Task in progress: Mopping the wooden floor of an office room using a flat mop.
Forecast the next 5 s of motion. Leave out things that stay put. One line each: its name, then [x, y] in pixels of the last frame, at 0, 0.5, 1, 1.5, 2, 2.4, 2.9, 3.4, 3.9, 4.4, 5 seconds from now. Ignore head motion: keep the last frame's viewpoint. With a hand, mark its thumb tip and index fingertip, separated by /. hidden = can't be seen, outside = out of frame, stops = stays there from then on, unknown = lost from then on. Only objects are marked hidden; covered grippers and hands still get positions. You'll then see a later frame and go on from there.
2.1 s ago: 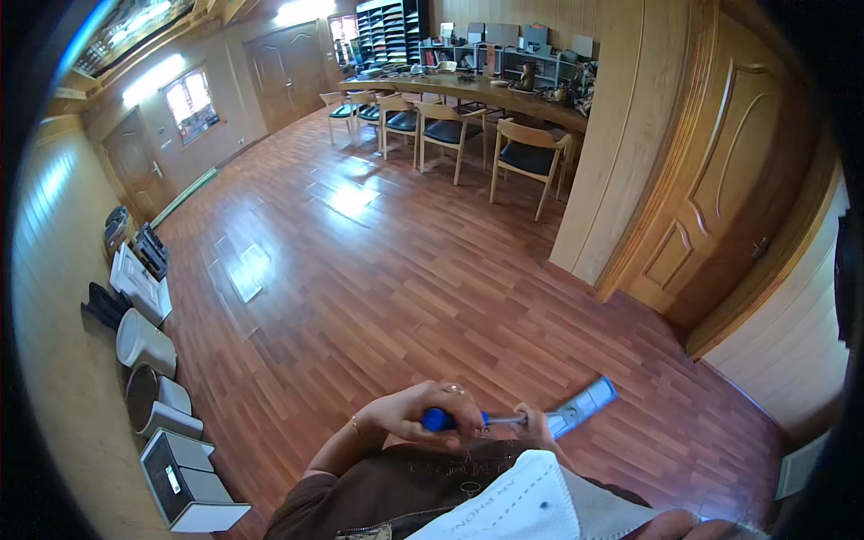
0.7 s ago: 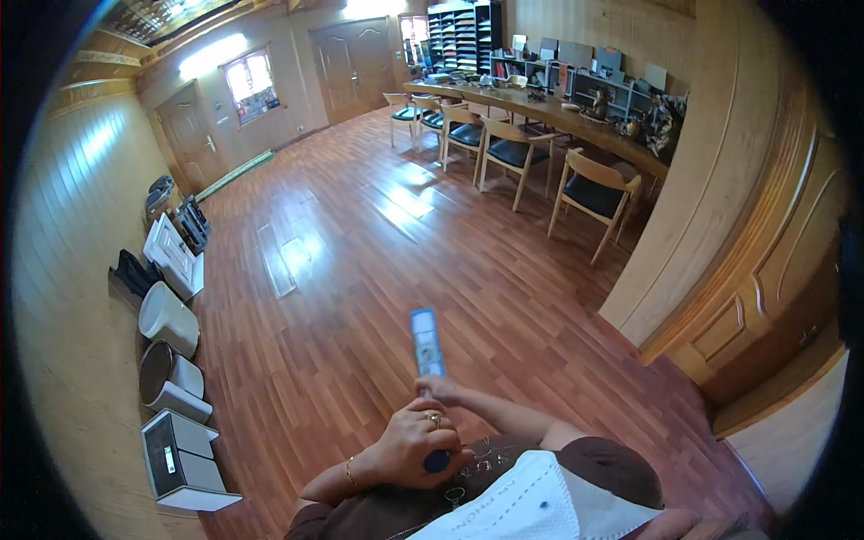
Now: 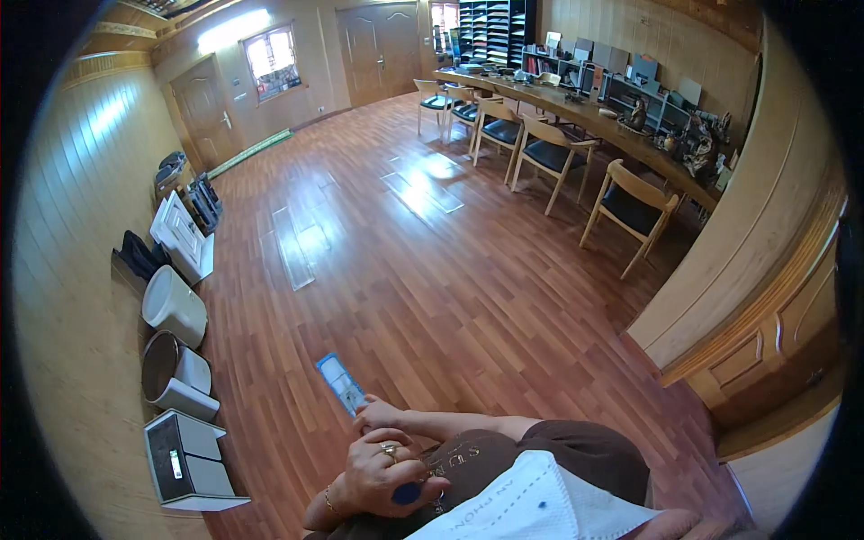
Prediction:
blue flat mop with metal handle: [347, 390] [436, 303] [545, 267] [613, 329] [643, 405] [629, 373] [498, 334] [400, 382] [487, 431] [601, 523] outside
left hand: [443, 481]/[422, 472] [469, 377]/[458, 372] [515, 347]/[511, 338] [521, 350]/[520, 340] [554, 384]/[559, 378] [537, 375]/[538, 369] [465, 434]/[460, 425] [396, 514]/[383, 501] outside outside outside
right hand: [366, 436]/[367, 434] [415, 357]/[418, 353] [503, 321]/[504, 317] [541, 357]/[542, 356] [574, 410]/[581, 404] [550, 389]/[558, 382] [448, 377]/[448, 373] [370, 425]/[374, 423] [438, 442]/[441, 436] [536, 527]/[543, 517] unknown

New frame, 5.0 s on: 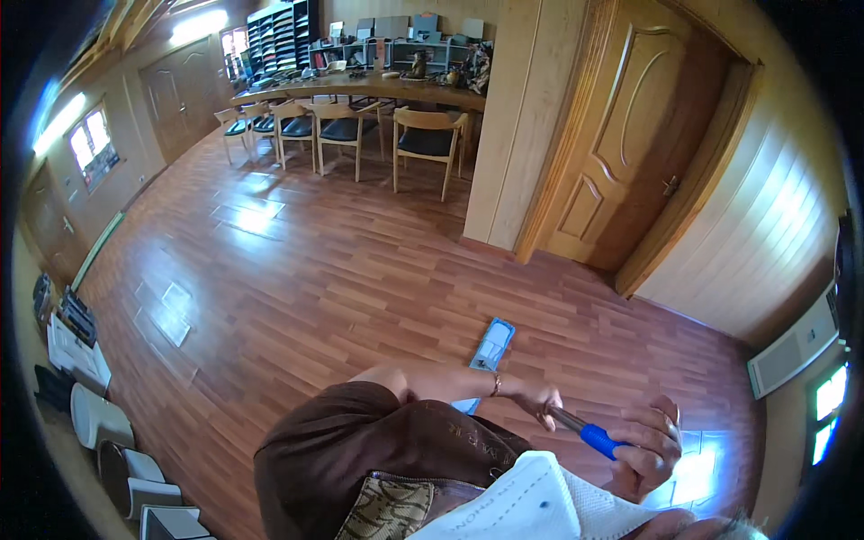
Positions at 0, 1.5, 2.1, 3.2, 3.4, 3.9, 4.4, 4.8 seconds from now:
blue flat mop with metal handle: [485, 362] [178, 398] [188, 452] [356, 360] [342, 357] [250, 343] [194, 359] [189, 418]
left hand: [549, 434]/[541, 416] [255, 403]/[248, 407] [265, 434]/[263, 436] [474, 434]/[464, 425] [459, 431]/[452, 425] [355, 376]/[349, 376] [273, 386]/[265, 390] [271, 425]/[271, 426]
right hand: [616, 475]/[623, 453] [243, 419]/[240, 414] [265, 411]/[263, 415] [523, 528]/[539, 491] [497, 519]/[515, 487] [354, 399]/[356, 388] [253, 410]/[255, 406] [281, 434]/[281, 434]

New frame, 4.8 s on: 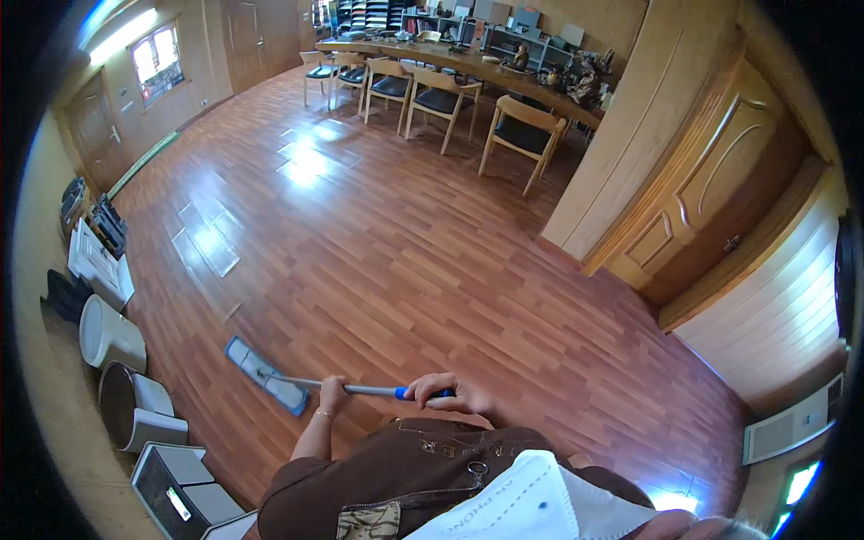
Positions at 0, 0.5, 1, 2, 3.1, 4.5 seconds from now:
blue flat mop with metal handle: [267, 375] [365, 395] [519, 415] [378, 536] outside outside
left hand: [349, 389]/[349, 389] [445, 421]/[438, 420] [549, 475]/[547, 462] [456, 509]/[449, 509] outside unknown
right hand: [429, 409]/[426, 408] [555, 465]/[552, 464] outside outside unknown

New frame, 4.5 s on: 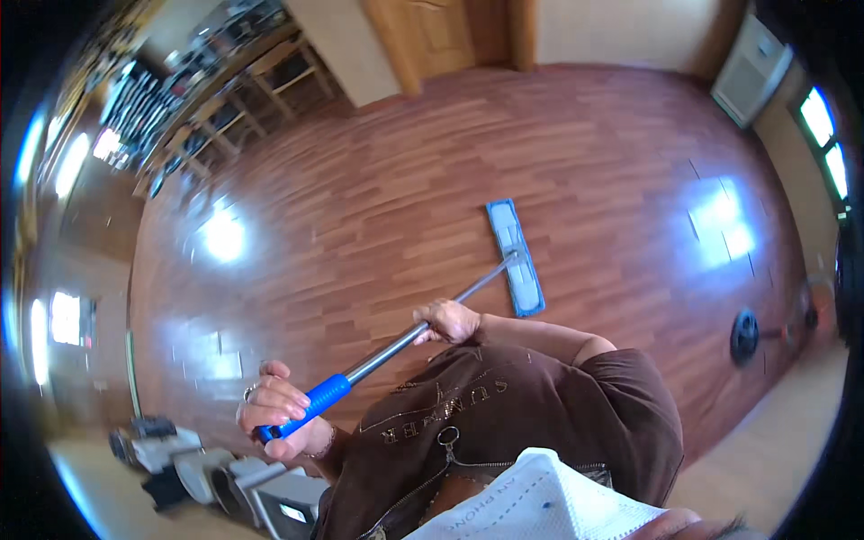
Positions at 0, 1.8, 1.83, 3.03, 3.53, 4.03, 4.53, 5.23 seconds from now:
blue flat mop with metal handle: [513, 256] [488, 408] [484, 411] [443, 474] [461, 377] [551, 256] [561, 220] [518, 178]
left hand: [274, 457]/[280, 419] [340, 449]/[340, 438] [339, 460]/[336, 451] outside [566, 515]/[550, 519] [549, 394]/[549, 387] [515, 309]/[511, 299] [430, 206]/[428, 200]
right hand: [418, 344]/[422, 325] [488, 364]/[488, 353] [485, 367]/[484, 356] [474, 449]/[452, 444] [466, 390]/[452, 386] [516, 282]/[515, 278] [519, 252]/[520, 246] [486, 206]/[487, 203]

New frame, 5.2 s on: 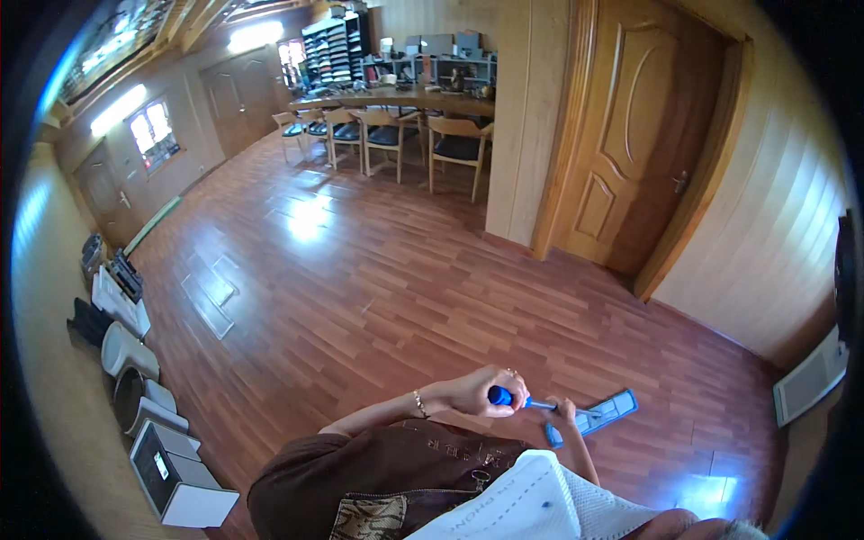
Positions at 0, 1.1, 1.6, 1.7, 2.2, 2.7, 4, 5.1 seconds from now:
blue flat mop with metal handle: [594, 416] [374, 391] [433, 328] [458, 317] [582, 325] [639, 418] [558, 321] [467, 259]
left hand: [513, 415]/[515, 410] [345, 501]/[322, 486] [409, 418]/[400, 412] [433, 405]/[426, 399] [532, 394]/[532, 387] [554, 426]/[559, 419] [528, 392]/[524, 383] [506, 377]/[496, 343]
right hand: [542, 410]/[545, 408] [362, 448]/[358, 442] [407, 387]/[406, 379] [426, 375]/[424, 368] [527, 365]/[530, 369] [578, 423]/[581, 424] [503, 369]/[509, 360] [512, 318]/[512, 308]

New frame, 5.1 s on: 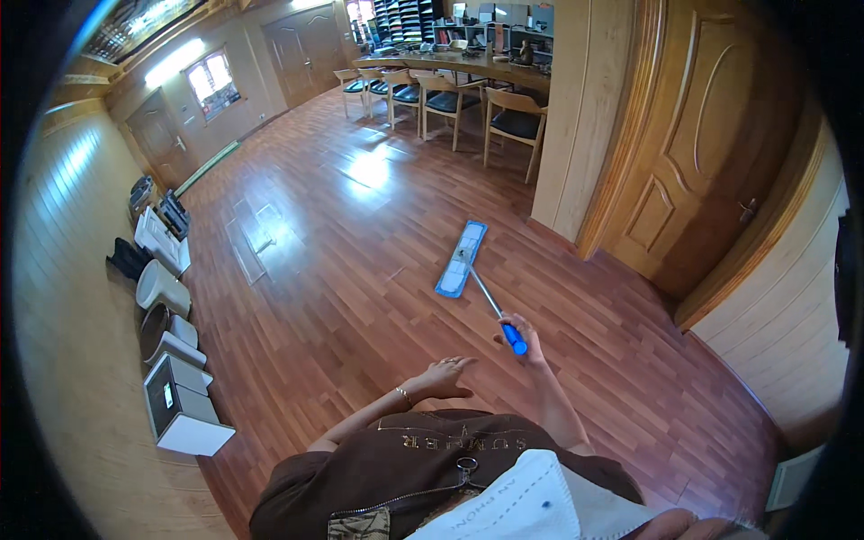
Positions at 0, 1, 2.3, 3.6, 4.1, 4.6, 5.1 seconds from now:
blue flat mop with metal handle: [463, 259] [432, 264] [313, 255] [336, 384] [265, 325] [236, 309] [200, 346]
left hand: [470, 398]/[474, 358] [518, 351]/[513, 345] [375, 304]/[373, 305] [398, 495]/[400, 488] [342, 397]/[337, 395] [304, 354]/[297, 352] [267, 372]/[263, 376]
right hand: [498, 336]/[502, 324] [603, 371]/[611, 365] [375, 314]/[376, 309] outside [209, 442]/[224, 443] [212, 385]/[213, 384] [209, 406]/[212, 407]

